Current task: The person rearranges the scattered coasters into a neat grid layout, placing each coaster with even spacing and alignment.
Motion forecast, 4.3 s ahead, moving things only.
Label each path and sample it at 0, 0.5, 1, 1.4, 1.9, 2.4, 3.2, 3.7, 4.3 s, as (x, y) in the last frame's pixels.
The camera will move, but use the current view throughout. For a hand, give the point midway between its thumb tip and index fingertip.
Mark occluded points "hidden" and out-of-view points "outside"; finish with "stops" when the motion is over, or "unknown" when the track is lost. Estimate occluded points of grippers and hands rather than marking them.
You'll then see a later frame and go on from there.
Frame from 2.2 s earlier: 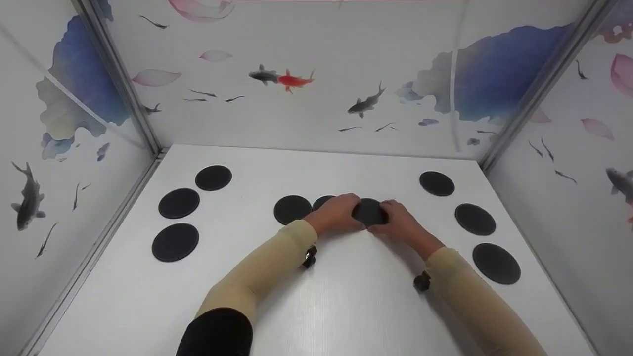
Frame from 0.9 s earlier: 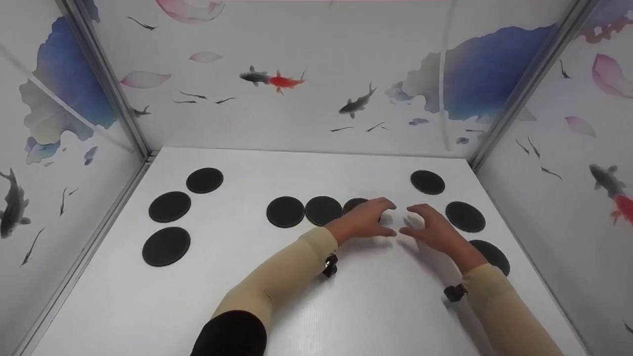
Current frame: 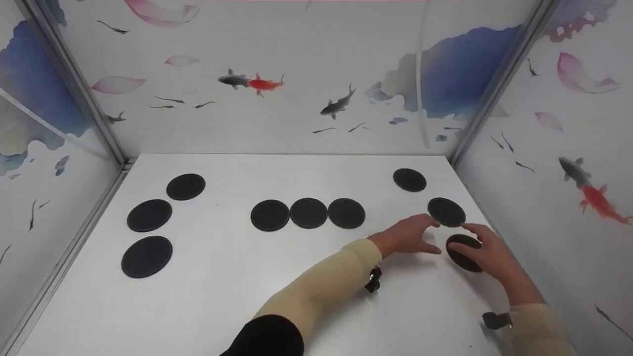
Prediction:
round black coaster: (468, 253) (468, 253) (467, 251) (468, 252) (466, 253) (463, 250) (432, 240) (407, 235) (381, 236)
left hand: (443, 238) (457, 245) (458, 252) (460, 255) (460, 255) (459, 253) (428, 243) (405, 237) (379, 236)
right hand: (458, 235) (472, 245) (470, 253) (471, 255) (469, 255) (466, 254) (437, 244) (413, 239) (387, 239)

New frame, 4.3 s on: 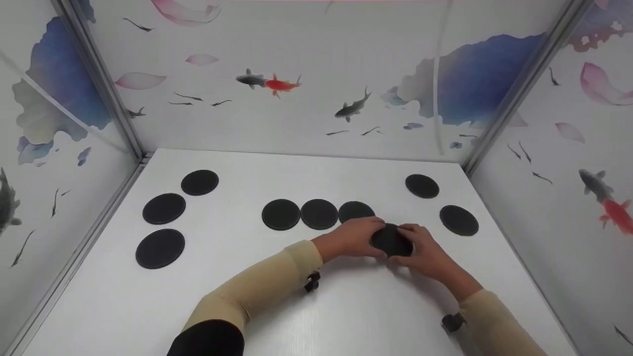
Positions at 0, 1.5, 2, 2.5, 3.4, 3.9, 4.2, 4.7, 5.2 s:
round black coaster: (392, 241) (362, 239) (364, 242) (364, 246) stops
left hand: (389, 241) (361, 239) (362, 244) (362, 250) stops
right hand: (397, 244) (370, 242) (370, 246) (367, 250) stops

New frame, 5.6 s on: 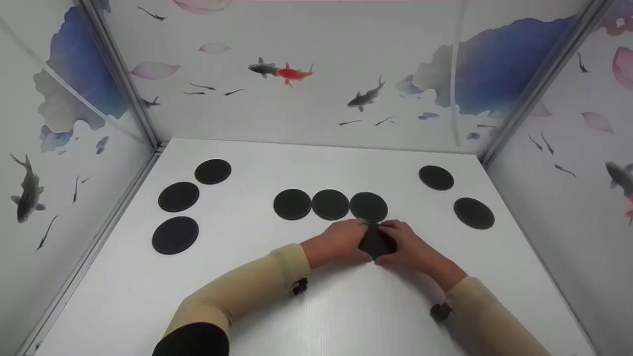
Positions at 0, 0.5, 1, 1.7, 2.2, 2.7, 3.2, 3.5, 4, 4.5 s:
left hand: (372, 244) (373, 244) (377, 234) (433, 216) (453, 208) (457, 210) (460, 211) (463, 211) (473, 213) (467, 214)
right hand: (381, 244) (381, 242) (388, 237) (443, 220) (474, 218) (484, 218) stops

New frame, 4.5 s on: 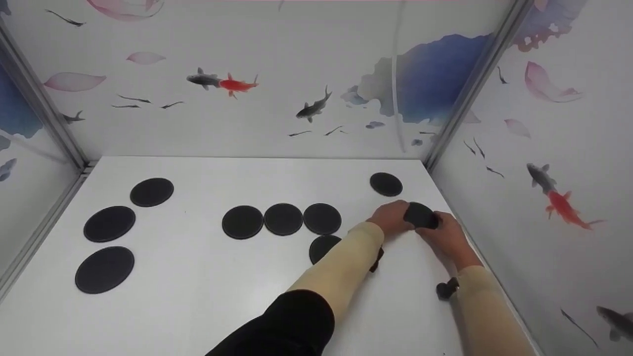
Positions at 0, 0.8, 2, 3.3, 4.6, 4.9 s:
round black coaster: (420, 216) (414, 211) (359, 207) (294, 223) (285, 241) (286, 246)
left hand: (416, 218) (407, 213) (354, 207) (291, 225) (280, 243) (281, 251)
right hand: (430, 221) (425, 218) (371, 211) (310, 225) (301, 242) (299, 248)

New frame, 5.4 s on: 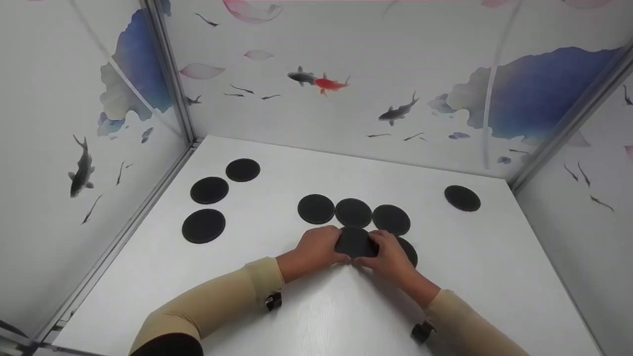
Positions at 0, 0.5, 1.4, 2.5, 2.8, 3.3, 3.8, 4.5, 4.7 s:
left hand: (348, 250) (348, 253) (348, 253) (332, 235) (321, 229) (281, 211) (230, 207) (218, 223) (218, 224)
right hand: (365, 249) (365, 250) (366, 252) (393, 240) unknown

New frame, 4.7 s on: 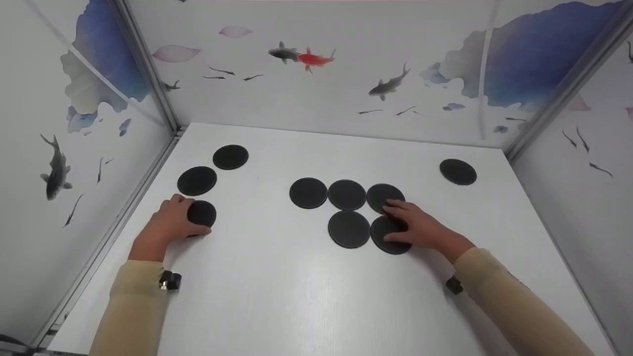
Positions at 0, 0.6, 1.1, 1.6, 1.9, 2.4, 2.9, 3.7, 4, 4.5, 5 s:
round black coaster: (196, 217) (198, 216) (215, 211) (241, 211) (257, 211) (277, 215) (296, 220) (305, 223) stops
left hand: (208, 216) (209, 215) (226, 212) (251, 212) (268, 212) (288, 217) (306, 222) (315, 223) (316, 223) (318, 228) (318, 228)

